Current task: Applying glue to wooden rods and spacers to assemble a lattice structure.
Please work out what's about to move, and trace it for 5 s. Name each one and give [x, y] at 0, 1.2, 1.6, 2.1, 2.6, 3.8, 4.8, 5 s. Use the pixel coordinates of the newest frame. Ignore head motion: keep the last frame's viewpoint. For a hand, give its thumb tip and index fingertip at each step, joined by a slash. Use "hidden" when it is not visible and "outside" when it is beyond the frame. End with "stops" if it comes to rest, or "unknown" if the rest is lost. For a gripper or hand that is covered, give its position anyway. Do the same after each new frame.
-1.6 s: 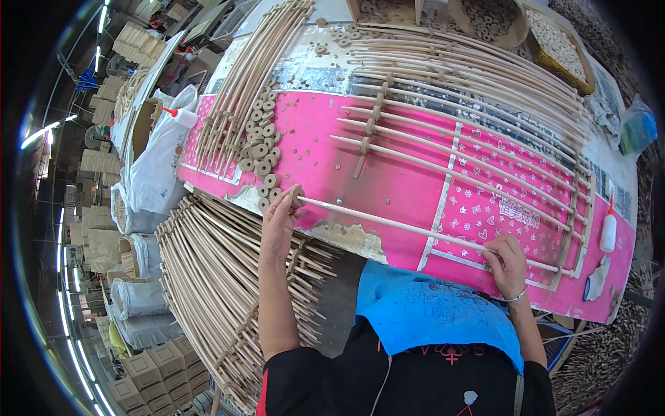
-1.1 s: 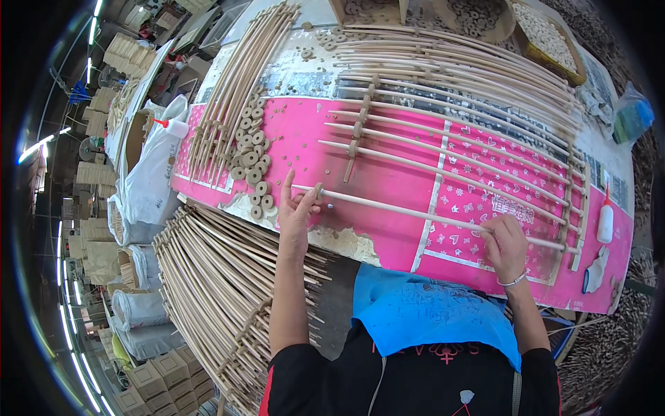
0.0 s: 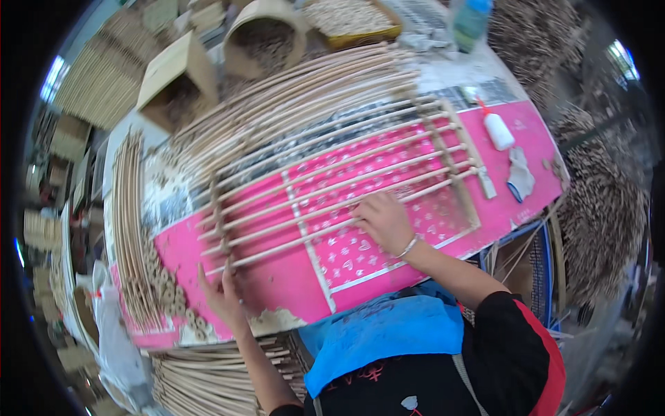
wooden rod with ring spacers: [338, 226] [314, 228] [136, 223] [111, 260] [126, 243] hidden hidden hidden
wooden rod with ring spacers: [332, 208] [320, 206] [145, 212] [119, 257] [136, 241] hidden hidden hidden
pair of wooden rods with spacers: [327, 184] [327, 184] [327, 184] [327, 184] [327, 184] [326, 194] [109, 252] [116, 242]
left hand: [227, 271]/[203, 263] [309, 235]/[311, 222] [142, 254]/[136, 244] [117, 270]/[113, 267] [134, 260]/[130, 257] [297, 218]/[299, 210] [122, 266]/[119, 264] [129, 255]/[125, 254]
right hand: [356, 224]/[358, 215] [408, 242]/[406, 238] [416, 243]/[413, 236] [440, 260]/[434, 249] [432, 258]/[429, 245] [445, 263]/[443, 256] [412, 258]/[413, 253] [416, 256]/[416, 251]

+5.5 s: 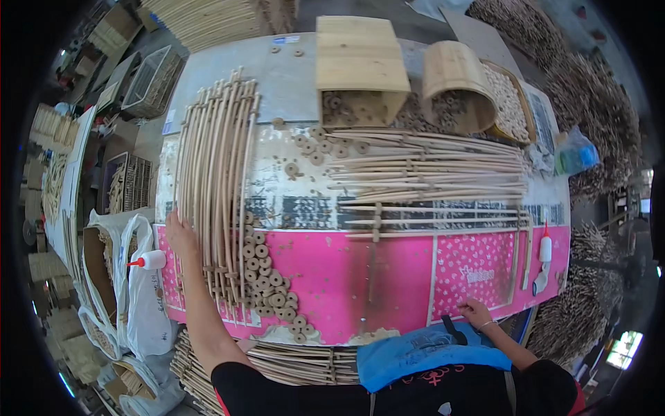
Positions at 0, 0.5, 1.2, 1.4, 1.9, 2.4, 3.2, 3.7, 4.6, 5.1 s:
pair of wooden rods with spacers: [436, 227] [441, 228] [435, 231] [415, 252] [185, 200] hidden hidden hidden hidden hidden
wooden rod with ring spacers: [436, 209] [436, 209] [436, 209] [436, 209] [436, 209] [436, 209] [440, 218] [188, 203] hidden hidden
white work glove with blue cuff: [541, 279] [541, 279] [541, 279] [541, 279] [541, 279] [541, 279] [541, 279] [541, 279] [537, 277] [498, 241]
left hand: [187, 218]/[182, 208] [423, 247]/[432, 233] [424, 242]/[427, 236] [405, 265]/[406, 256] [194, 219]/[188, 214] [206, 208]/[196, 199] [421, 226]/[431, 215] [193, 242]/[185, 225] [330, 280]/[327, 264] [405, 339]/[408, 322]
right hand: [459, 311]/[458, 306] [468, 315]/[466, 310] [477, 316]/[475, 311] [466, 308]/[464, 304] [450, 306]/[448, 302] [459, 309]/[457, 304] [465, 315]/[464, 311] [447, 304]/[444, 301] [530, 288]/[538, 281] [496, 249]/[497, 242]

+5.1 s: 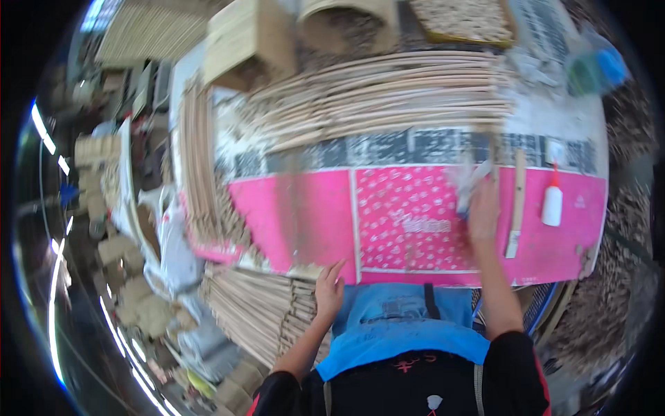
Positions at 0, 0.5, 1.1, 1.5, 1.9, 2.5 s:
white work glove with blue cuff: [468, 183] [338, 226] [291, 258] [305, 247] [510, 264] [554, 249]
left hand: [338, 281]/[340, 264] [300, 305]/[297, 295] [286, 311]/[283, 303] [289, 246]/[284, 227] [361, 144]/[367, 102] [360, 143]/[368, 98]
right hand: [478, 193]/[480, 185] [358, 226]/[358, 216] [307, 252]/[305, 249] [321, 251]/[321, 245] [508, 278]/[516, 272] [533, 233]/[538, 224]

